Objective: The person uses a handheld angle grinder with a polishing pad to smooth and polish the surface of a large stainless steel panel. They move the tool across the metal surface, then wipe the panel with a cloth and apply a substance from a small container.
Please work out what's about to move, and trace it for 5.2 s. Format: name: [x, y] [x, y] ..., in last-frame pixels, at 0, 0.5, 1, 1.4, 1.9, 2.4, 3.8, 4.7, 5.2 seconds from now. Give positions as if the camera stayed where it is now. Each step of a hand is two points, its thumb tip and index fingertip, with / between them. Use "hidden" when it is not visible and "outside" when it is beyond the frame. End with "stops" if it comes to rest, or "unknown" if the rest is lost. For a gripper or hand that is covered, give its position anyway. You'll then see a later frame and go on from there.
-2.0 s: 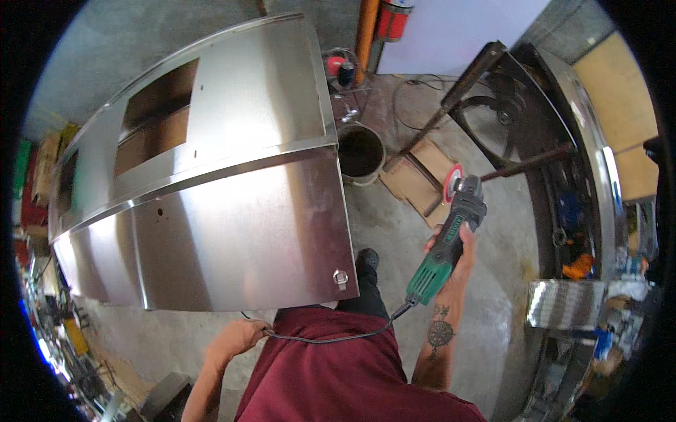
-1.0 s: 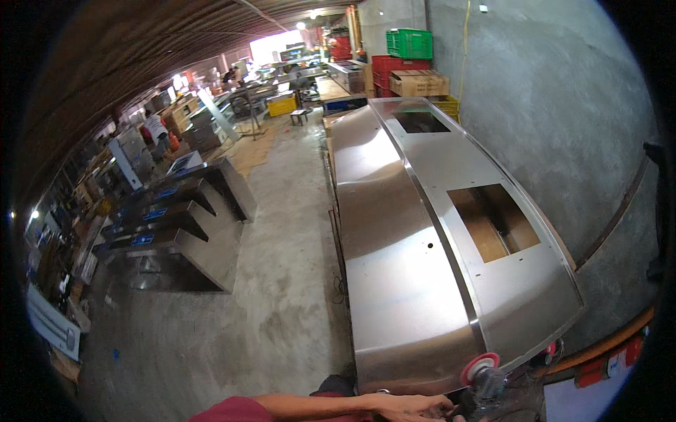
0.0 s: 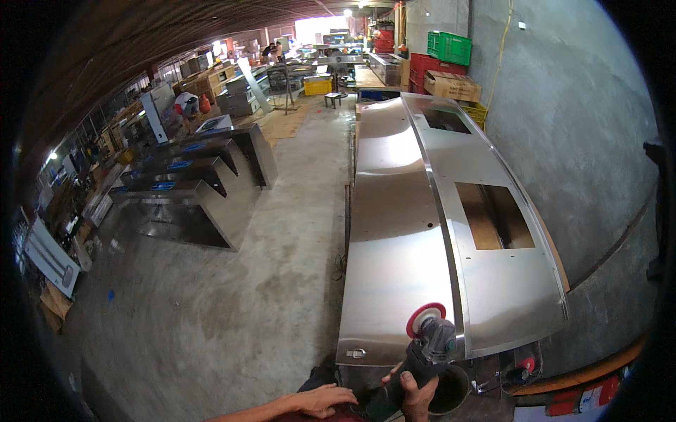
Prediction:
green and gray angle grinder with red pad: [418, 364] [378, 369] [390, 382] [409, 391] [440, 379] stops
left hand: [334, 406]/[354, 400] [279, 374]/[284, 372] [287, 400]/[294, 397] [355, 406]/[367, 402] [427, 387]/[427, 385] [434, 384]/[433, 380] [441, 384]/[437, 382] stops
right hand: [400, 373]/[404, 359] [368, 374]/[377, 358] [369, 388]/[389, 380] [390, 400]/[413, 390] [427, 386]/[444, 379] [425, 386]/[441, 376] [429, 388]/[445, 376] [429, 388]/[445, 379] [430, 382]/[446, 377]

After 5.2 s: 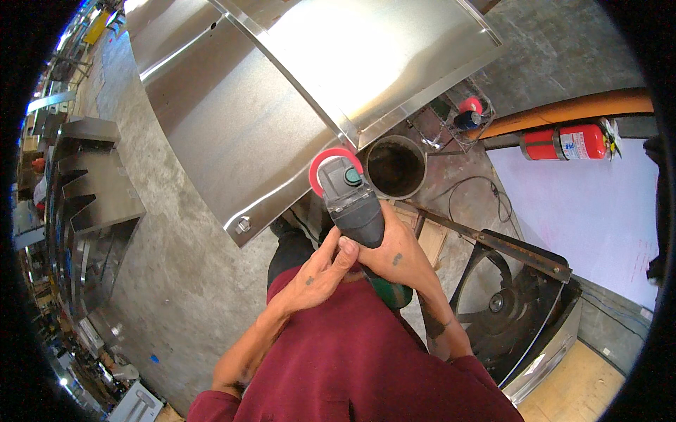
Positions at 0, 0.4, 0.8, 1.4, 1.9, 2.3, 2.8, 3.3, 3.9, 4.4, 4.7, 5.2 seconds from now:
green and gray angle grinder with red pad: [357, 218] [360, 222] [361, 225] [358, 220] [359, 221] [361, 224] [357, 220] [358, 217] [418, 218] [375, 241] [349, 230] [340, 221]
left hand: [350, 243]/[357, 223] [354, 251]/[358, 227] [355, 257]/[357, 226] [354, 247]/[358, 221] [353, 247]/[357, 222] [354, 256]/[357, 229] [353, 246]/[355, 220] [353, 246]/[358, 222] [390, 277]/[379, 216] [335, 297]/[330, 263] [320, 88]/[317, 91] [359, 36]/[338, 48]
right hand: [341, 241]/[367, 212] [342, 247]/[367, 213] [341, 252]/[368, 213] [345, 244]/[362, 205] [343, 244]/[365, 209] [341, 250]/[368, 212] [341, 241]/[365, 210] [344, 241]/[362, 206] [395, 228]/[408, 208] [389, 229]/[380, 224] [362, 208]/[367, 207] [342, 203]/[346, 205]

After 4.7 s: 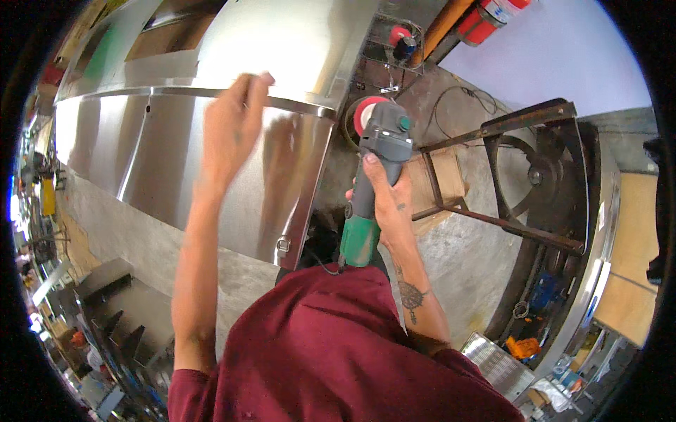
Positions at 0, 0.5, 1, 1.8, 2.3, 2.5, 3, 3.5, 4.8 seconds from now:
green and gray angle grinder with red pad: [373, 181] [361, 179] stops
left hand: [271, 84]/[269, 92] [270, 33]/[260, 55] stops
right hand: [370, 154]/[373, 155] [351, 161]/[356, 165] [349, 159]/[353, 164] [347, 162]/[352, 165] [346, 166]/[353, 165] [346, 167]/[354, 165] [347, 163]/[353, 165] stops

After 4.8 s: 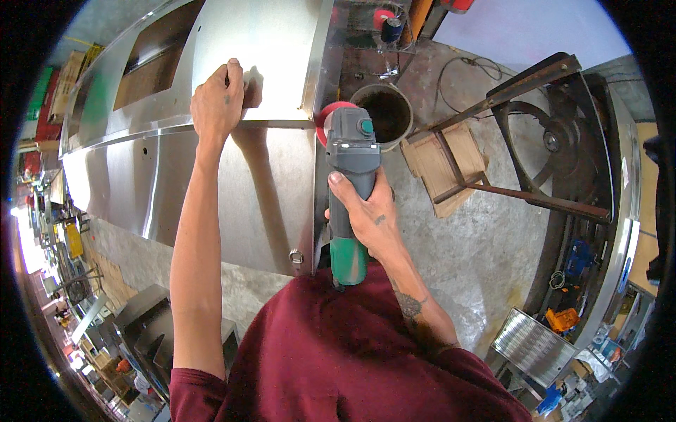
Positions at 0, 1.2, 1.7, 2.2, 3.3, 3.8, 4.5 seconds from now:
green and gray angle grinder with red pad: [351, 187] [351, 189] [375, 184] [400, 197] [364, 185] [356, 193] [346, 192]
left hand: [235, 61]/[237, 84] [236, 61]/[237, 84] [234, 64]/[239, 84] [321, 127]/[290, 98] [381, 253]/[352, 233] [229, 119]/[218, 110] [250, 115]/[234, 104]
right hand: [332, 175]/[346, 171] [332, 179]/[344, 174] [358, 178]/[369, 167] [394, 182]/[397, 179] [363, 162]/[376, 160] [348, 157]/[363, 158] [339, 158]/[356, 157]

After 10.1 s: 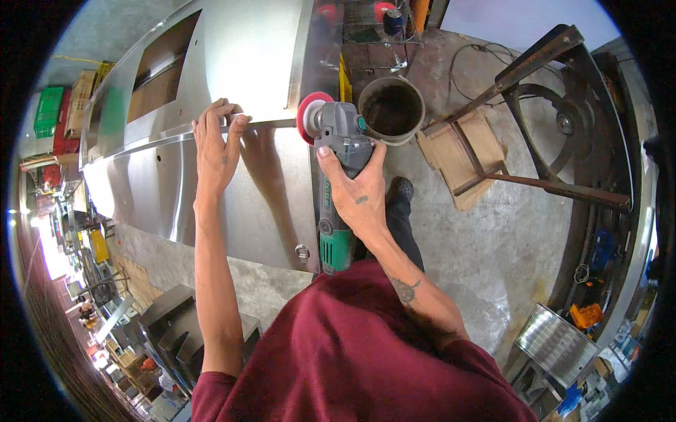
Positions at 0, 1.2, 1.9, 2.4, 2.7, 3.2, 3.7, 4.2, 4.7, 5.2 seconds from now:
green and gray angle grinder with red pad: [336, 183] [355, 182] [379, 177] [365, 181] [348, 176] [340, 177] [338, 177] [341, 180] [336, 182] [334, 182]
right hand: [321, 151]/[354, 144] [352, 144]/[373, 145] [384, 138]/[400, 147] [359, 144]/[379, 148] [333, 150]/[362, 146] [324, 151]/[357, 143] [322, 151]/[356, 146] [330, 149]/[362, 146] [328, 148]/[350, 149] [331, 145]/[346, 149]

